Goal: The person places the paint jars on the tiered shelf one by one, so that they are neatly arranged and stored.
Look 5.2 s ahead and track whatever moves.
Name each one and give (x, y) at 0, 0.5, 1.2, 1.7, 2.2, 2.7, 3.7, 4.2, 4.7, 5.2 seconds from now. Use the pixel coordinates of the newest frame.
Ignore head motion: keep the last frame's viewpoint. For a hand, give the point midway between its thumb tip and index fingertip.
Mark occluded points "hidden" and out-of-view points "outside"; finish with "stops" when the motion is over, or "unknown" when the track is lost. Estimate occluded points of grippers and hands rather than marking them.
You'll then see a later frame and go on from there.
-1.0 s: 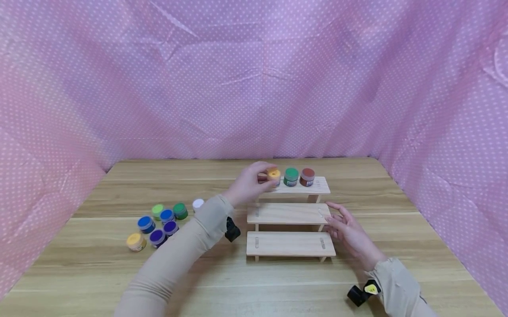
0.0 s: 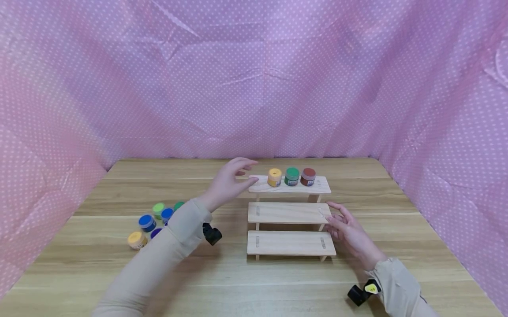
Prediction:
left hand: (256, 172) (237, 176) (212, 185) (204, 193) (200, 197) (202, 200) (199, 205) (199, 206) (199, 205) (200, 201)

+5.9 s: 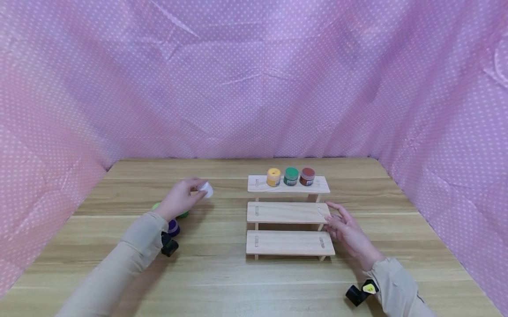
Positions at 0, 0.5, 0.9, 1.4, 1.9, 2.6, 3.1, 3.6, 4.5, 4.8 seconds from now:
white paint jar: (206, 190) (215, 185) (224, 182) (240, 178) (251, 176) (258, 178) stops
left hand: (203, 188) (211, 183) (221, 181) (238, 175) (250, 175) (258, 177) (259, 176) (251, 175) (219, 193) (198, 201)

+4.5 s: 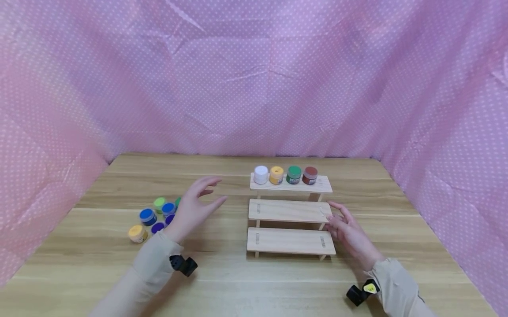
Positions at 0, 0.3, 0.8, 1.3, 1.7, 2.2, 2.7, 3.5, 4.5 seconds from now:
purple paint jar: (157, 228) (157, 228) (157, 228) (157, 228) (157, 228) (157, 228) (160, 230) (163, 235) (166, 236)
left hand: (221, 189) (200, 197) (169, 208) (159, 217) (160, 222) (161, 224) (160, 229) (160, 236) (163, 237)

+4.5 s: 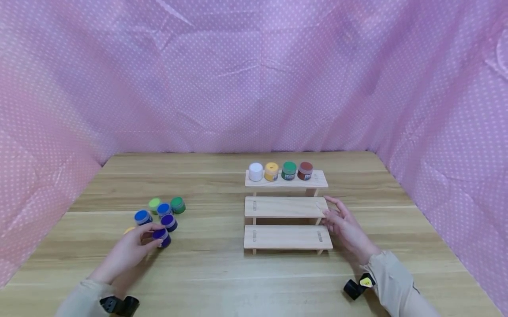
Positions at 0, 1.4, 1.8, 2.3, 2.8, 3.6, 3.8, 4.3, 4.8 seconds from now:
purple paint jar: (161, 238) (175, 209) (193, 204) (220, 199) (250, 201) (276, 204) (284, 205) (300, 202) (307, 199)
left hand: (159, 238) (172, 209) (190, 202) (218, 198) (250, 199) (278, 202) (287, 202) (304, 201) (312, 199)

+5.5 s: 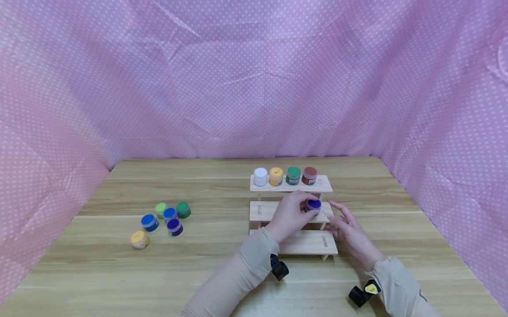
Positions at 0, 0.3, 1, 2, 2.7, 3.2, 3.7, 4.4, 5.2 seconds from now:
left hand: (318, 208) (316, 204) (291, 209) (259, 215) (229, 221) (211, 223) (188, 225) (175, 224) (174, 226)

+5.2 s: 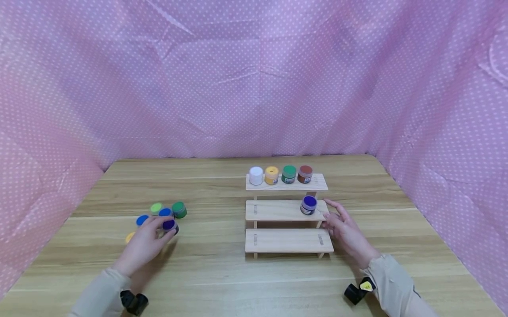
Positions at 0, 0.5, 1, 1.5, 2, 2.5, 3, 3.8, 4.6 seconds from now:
purple paint jar: (170, 227) (175, 231) (179, 232) (179, 232) (184, 228) (192, 224) (202, 219) (230, 209) (259, 209)
left hand: (170, 227) (174, 230) (177, 235) (177, 236) (181, 228) (189, 224) (200, 219) (230, 209) (260, 209)

